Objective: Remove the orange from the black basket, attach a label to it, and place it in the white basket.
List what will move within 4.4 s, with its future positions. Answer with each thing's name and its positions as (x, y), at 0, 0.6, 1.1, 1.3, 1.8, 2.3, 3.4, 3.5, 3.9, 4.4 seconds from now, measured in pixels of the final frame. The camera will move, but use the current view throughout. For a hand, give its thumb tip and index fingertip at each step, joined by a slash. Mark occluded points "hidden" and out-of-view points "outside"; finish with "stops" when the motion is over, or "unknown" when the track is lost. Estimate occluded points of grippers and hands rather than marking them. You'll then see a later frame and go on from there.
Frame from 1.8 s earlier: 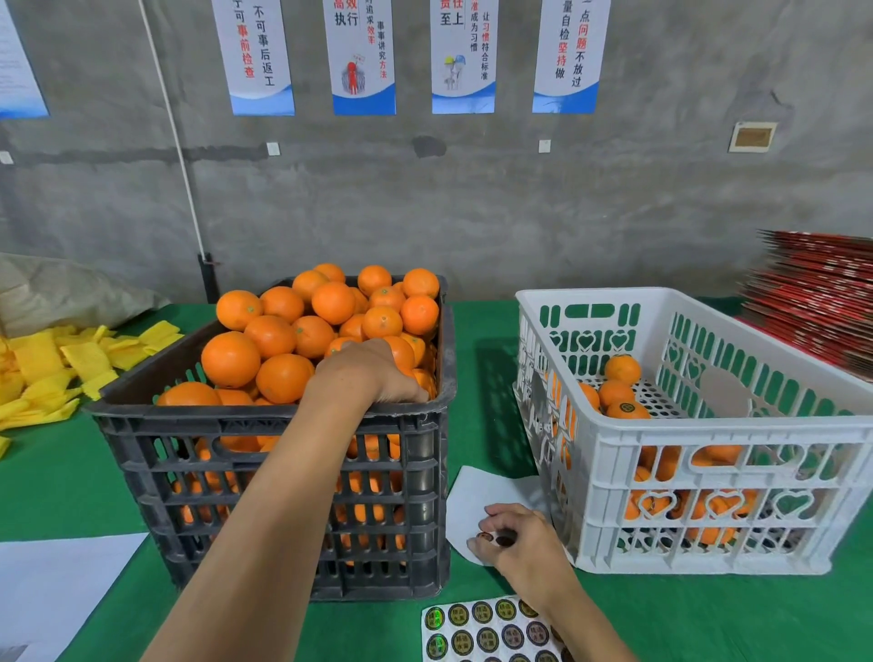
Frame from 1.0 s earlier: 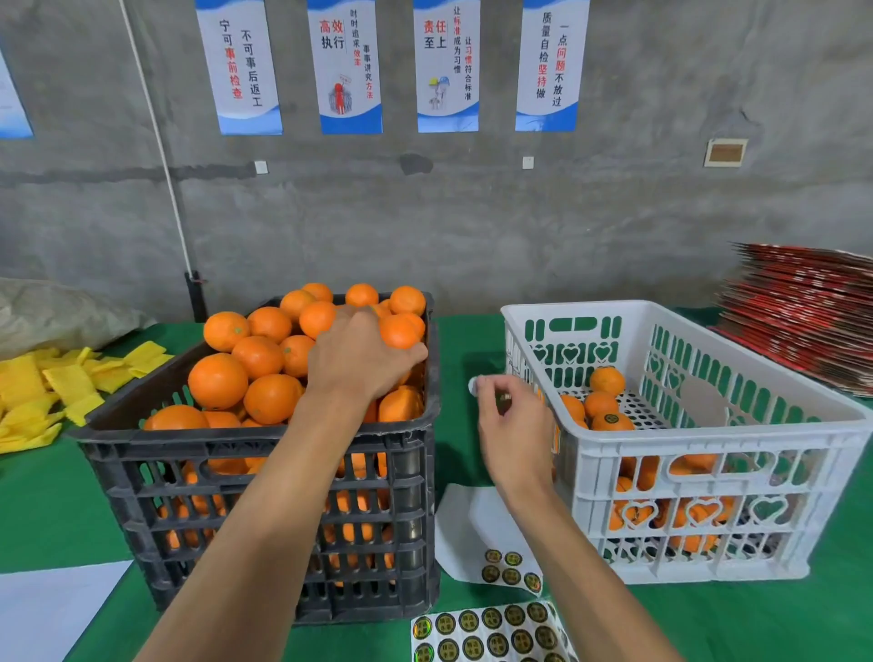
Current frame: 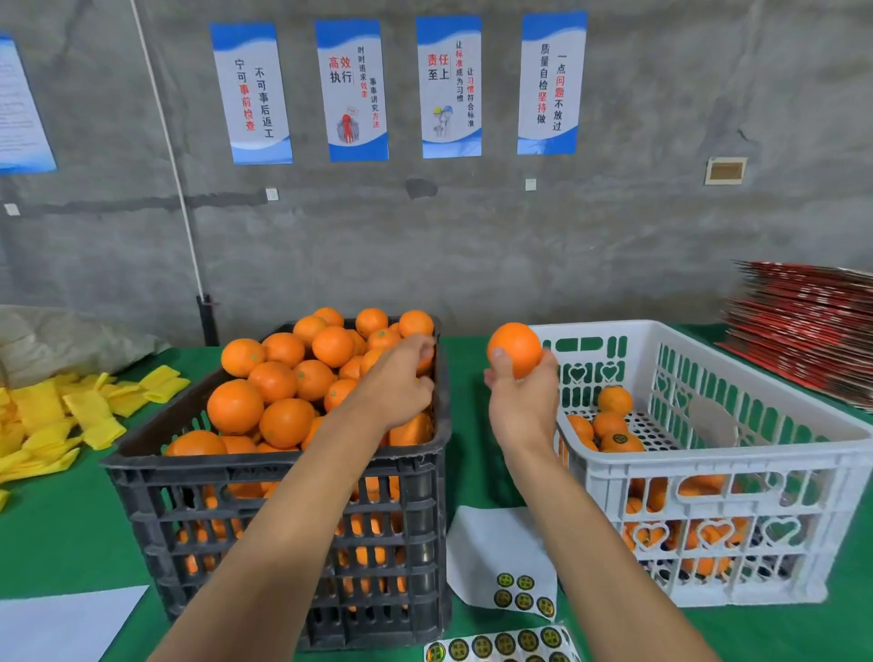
orange: hidden hidden hidden hidden hidden hidden (414, 414) (415, 412) (410, 393) (428, 346)
round sticker label: hidden hidden hidden hidden hidden hidden hidden hidden (510, 514) (446, 323)
left hand: (426, 379)/(435, 342) (416, 458)/(407, 449) (414, 431)/(426, 428) (415, 433)/(428, 429) (416, 430)/(426, 426) (419, 429)/(429, 427) (420, 428)/(431, 413) (421, 429)/(431, 412) (428, 399)/(420, 377) (415, 315)/(434, 333)
right hand: (500, 347)/(531, 345) (513, 479)/(506, 435) (487, 600)/(496, 575) (490, 593)/(489, 581) (488, 588)/(490, 580) (494, 591)/(499, 579) (499, 587)/(502, 608) (507, 583)/(502, 598) (520, 513)/(510, 517) (457, 326)/(456, 329)

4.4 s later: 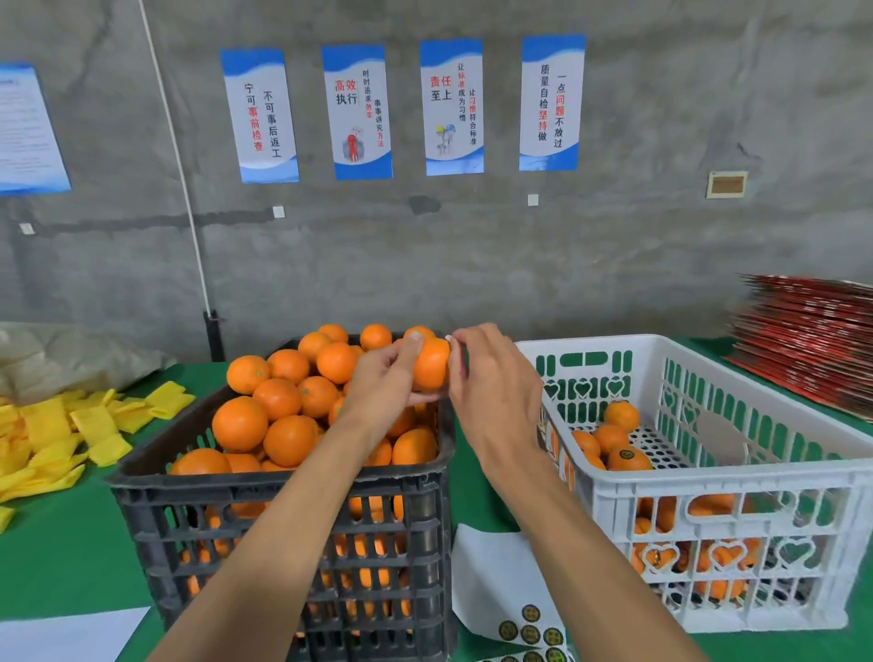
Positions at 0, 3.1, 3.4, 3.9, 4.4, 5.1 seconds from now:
orange: hidden hidden hidden (408, 410) (417, 375) (457, 364)
round sticker label: hidden hidden hidden hidden (506, 546) (476, 357)
left hand: (418, 332)/(437, 349) (399, 453)/(373, 444) (405, 466)/(381, 452) (397, 416)/(352, 376) (432, 382)/(382, 359) (477, 387)/(448, 348)
right hand: (460, 343)/(459, 346) (501, 623)/(499, 611) (501, 622)/(508, 624) (515, 660)/(507, 636) (511, 547)/(507, 558) (477, 356)/(507, 359)

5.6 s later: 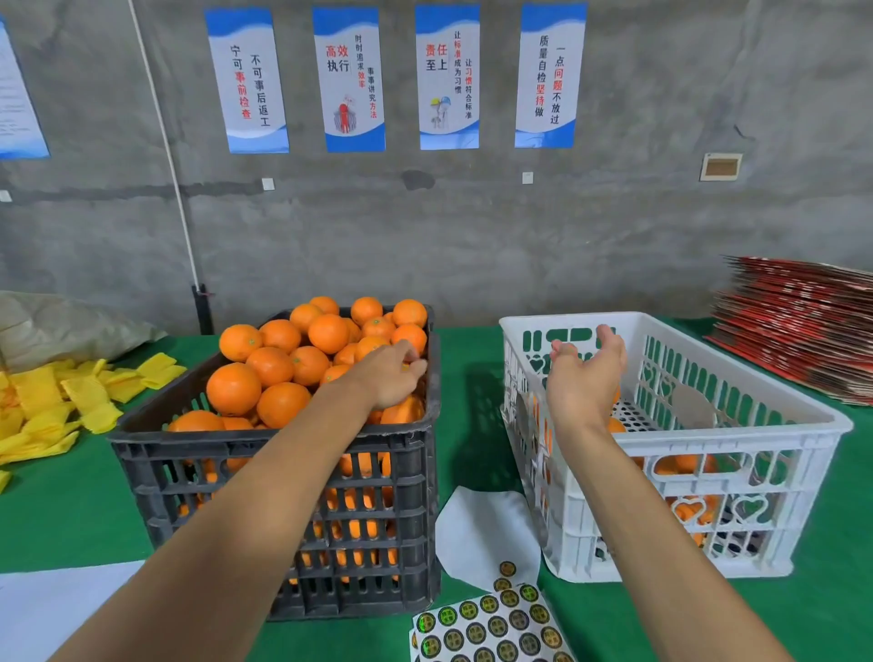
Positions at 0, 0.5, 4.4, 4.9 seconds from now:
left hand: (422, 362)/(415, 363) (403, 417)/(423, 389) unknown
right hand: (566, 345)/(599, 325) (494, 443)/(488, 402) (495, 558)/(495, 556) (492, 560)/(486, 549)

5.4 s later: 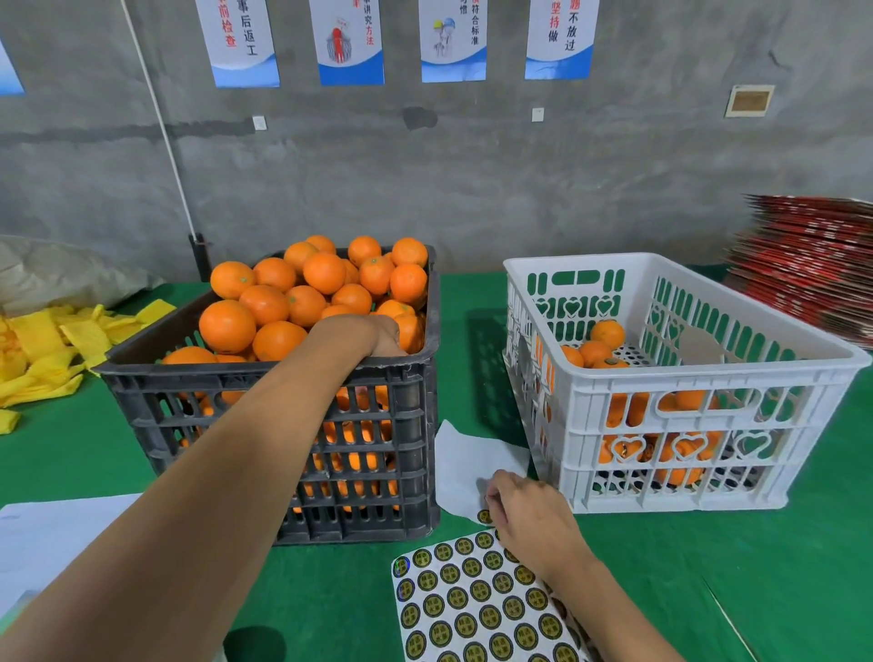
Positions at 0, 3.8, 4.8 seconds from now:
left hand: (395, 359)/(385, 357) (399, 366)/(371, 357) (414, 369)/(383, 356)
right hand: (489, 486)/(490, 485) (484, 506)/(492, 505) (491, 489)/(495, 491)

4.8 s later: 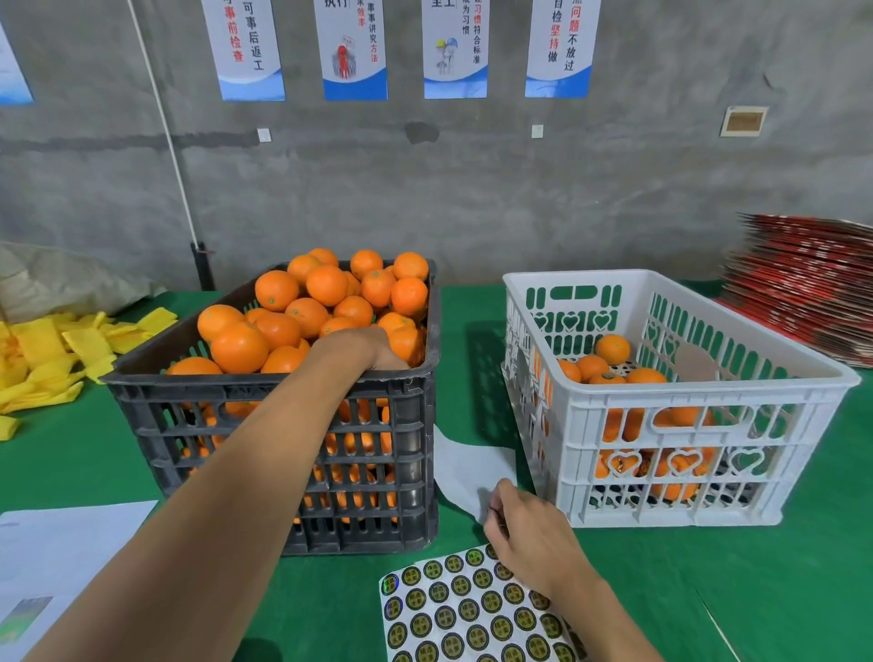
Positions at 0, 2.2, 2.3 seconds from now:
right hand: (488, 502)/(493, 505) (516, 498)/(509, 497) (518, 512)/(511, 503)

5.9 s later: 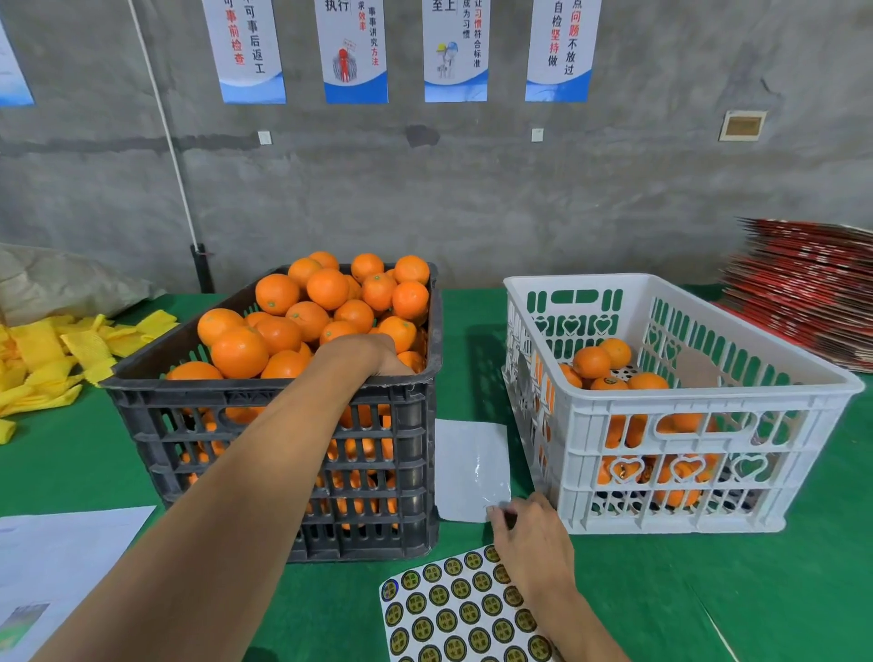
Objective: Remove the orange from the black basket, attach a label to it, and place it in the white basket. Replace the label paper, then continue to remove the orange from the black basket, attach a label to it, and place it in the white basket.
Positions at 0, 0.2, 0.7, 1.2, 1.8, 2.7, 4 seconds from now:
orange: hidden hidden hidden hidden (428, 291) (581, 311) hidden
stack of full label sheets: (464, 611) (464, 611) (464, 611) (464, 611) (464, 611) (464, 611) outside
round sticker label: hidden hidden hidden (505, 505) (467, 292) hidden hidden
right hand: (495, 499)/(498, 507) (495, 504)/(495, 504) (492, 502)/(497, 519) (513, 495)/(510, 505) (478, 286)/(472, 297) (552, 304)/(603, 299) (488, 560)/(476, 511)

